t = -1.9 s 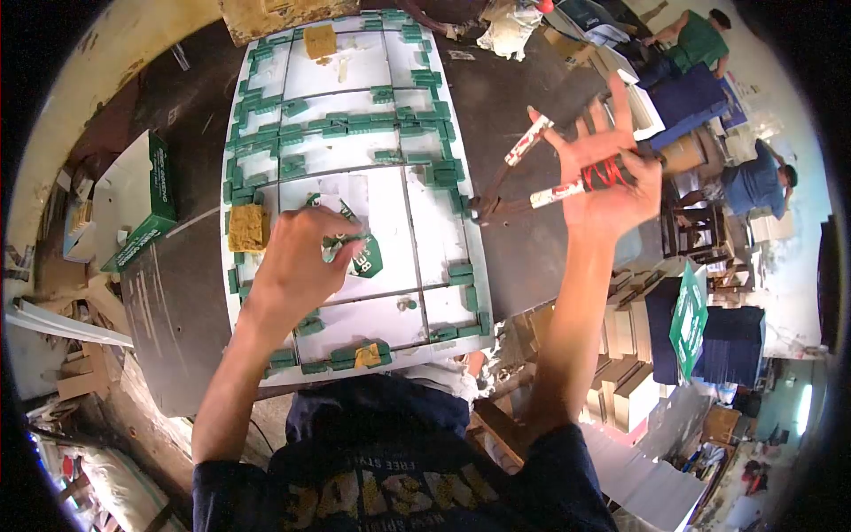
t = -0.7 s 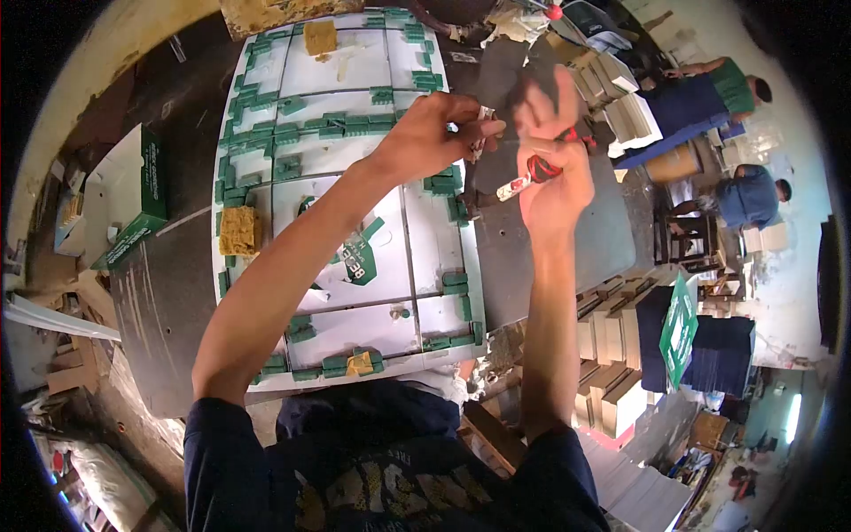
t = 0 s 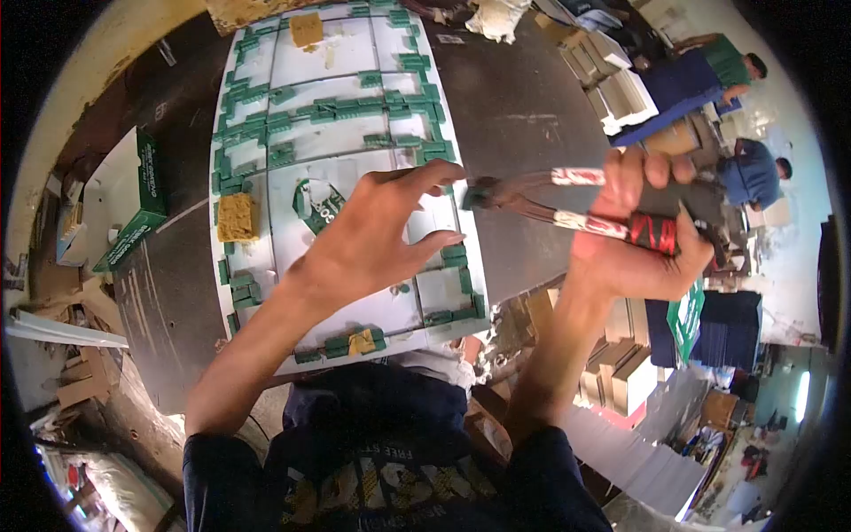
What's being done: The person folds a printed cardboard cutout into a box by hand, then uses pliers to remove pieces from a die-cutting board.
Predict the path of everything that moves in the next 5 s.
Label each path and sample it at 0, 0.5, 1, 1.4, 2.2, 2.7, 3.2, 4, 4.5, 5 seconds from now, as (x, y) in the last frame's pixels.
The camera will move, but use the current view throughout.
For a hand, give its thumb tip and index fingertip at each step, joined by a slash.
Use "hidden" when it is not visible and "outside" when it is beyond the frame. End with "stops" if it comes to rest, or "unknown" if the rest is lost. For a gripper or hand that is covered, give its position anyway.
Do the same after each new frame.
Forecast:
pliers with red-and-white wrapped handles: (580, 201) (536, 206) (461, 233) (520, 238) (547, 217) (531, 230) (481, 257) (460, 269) (542, 253) (555, 298)
left hand: (441, 225)/(447, 175) (374, 234)/(390, 183) (455, 259)/(449, 229) (362, 236)/(363, 175) (366, 227)/(373, 209) (456, 287)/(459, 229) (462, 270)/(460, 238) (371, 244)/(378, 222) (360, 243)/(370, 232) (361, 238)/(375, 219)
right hand: (690, 235)/(679, 166) (619, 209)/(603, 102) (428, 280)/(521, 94) (568, 225)/(564, 185) (642, 238)/(639, 143) (611, 269)/(634, 136) (458, 342)/(556, 118) (440, 290)/(461, 210) (611, 243)/(605, 229) (634, 333)/(648, 326)

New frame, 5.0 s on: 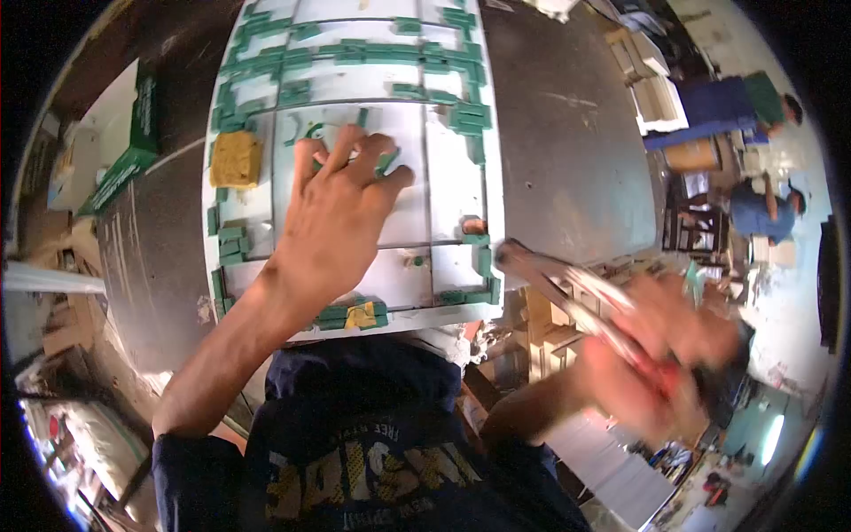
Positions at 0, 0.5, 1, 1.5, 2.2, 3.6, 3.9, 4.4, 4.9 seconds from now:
pliers with red-and-white wrapped handles: (592, 303) (573, 225) (514, 227) (478, 243) (536, 234) (530, 248) (513, 274) (558, 309) (641, 328)
green rubber piece with white paper backing: hidden hidden hidden hidden (467, 263) hidden hidden (480, 258) (546, 262)
left hand: (376, 198)/(396, 178) (435, 223)/(443, 193) (467, 260)/(475, 225) (463, 256)/(466, 222) (378, 224)/(395, 185) (488, 263)/(488, 224) (440, 240)/(457, 196) (376, 195)/(409, 108) (506, 282)/(526, 225)
right hand: (667, 359)/(682, 354) (691, 258)/(700, 157) (597, 326)/(693, 125) (468, 337)/(639, 138) (629, 249)/(627, 181) (545, 327)/(649, 133) (479, 315)/(557, 205) (604, 376)/(628, 349) (722, 420)/(727, 382)

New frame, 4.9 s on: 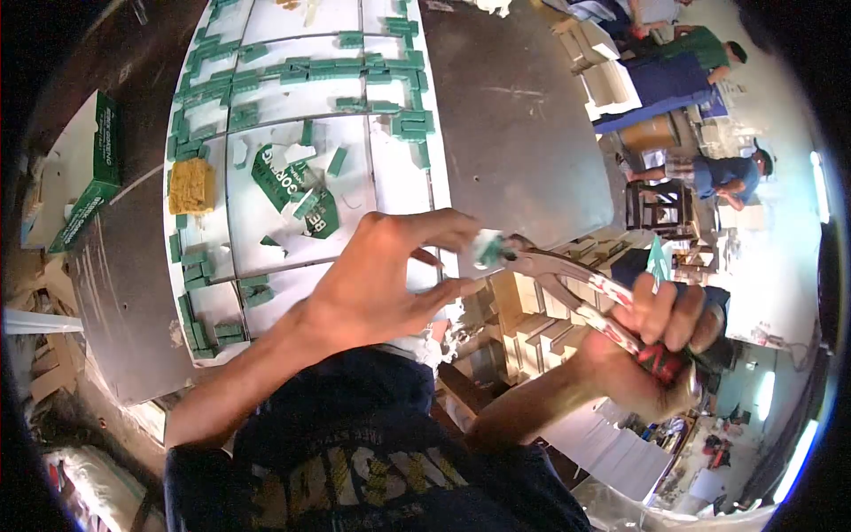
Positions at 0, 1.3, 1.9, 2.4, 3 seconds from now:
pliers with red-and-white wrapped handles: (598, 303) (510, 251) (514, 257) (590, 408) (522, 250)
green rubber piece with white paper backing: (488, 250) (334, 210) (334, 210) (334, 210) hidden
small green rubber block: hidden hidden (453, 296) (521, 339) hidden
left hand: (457, 275)/(470, 218) (468, 331)/(469, 212) (435, 309)/(432, 187) (431, 298)/(462, 220) (314, 220)/(336, 166)
right hand: (698, 383)/(697, 345) (549, 300)/(569, 148) (529, 257)/(509, 180) (628, 490)/(645, 462) (624, 291)/(618, 141)

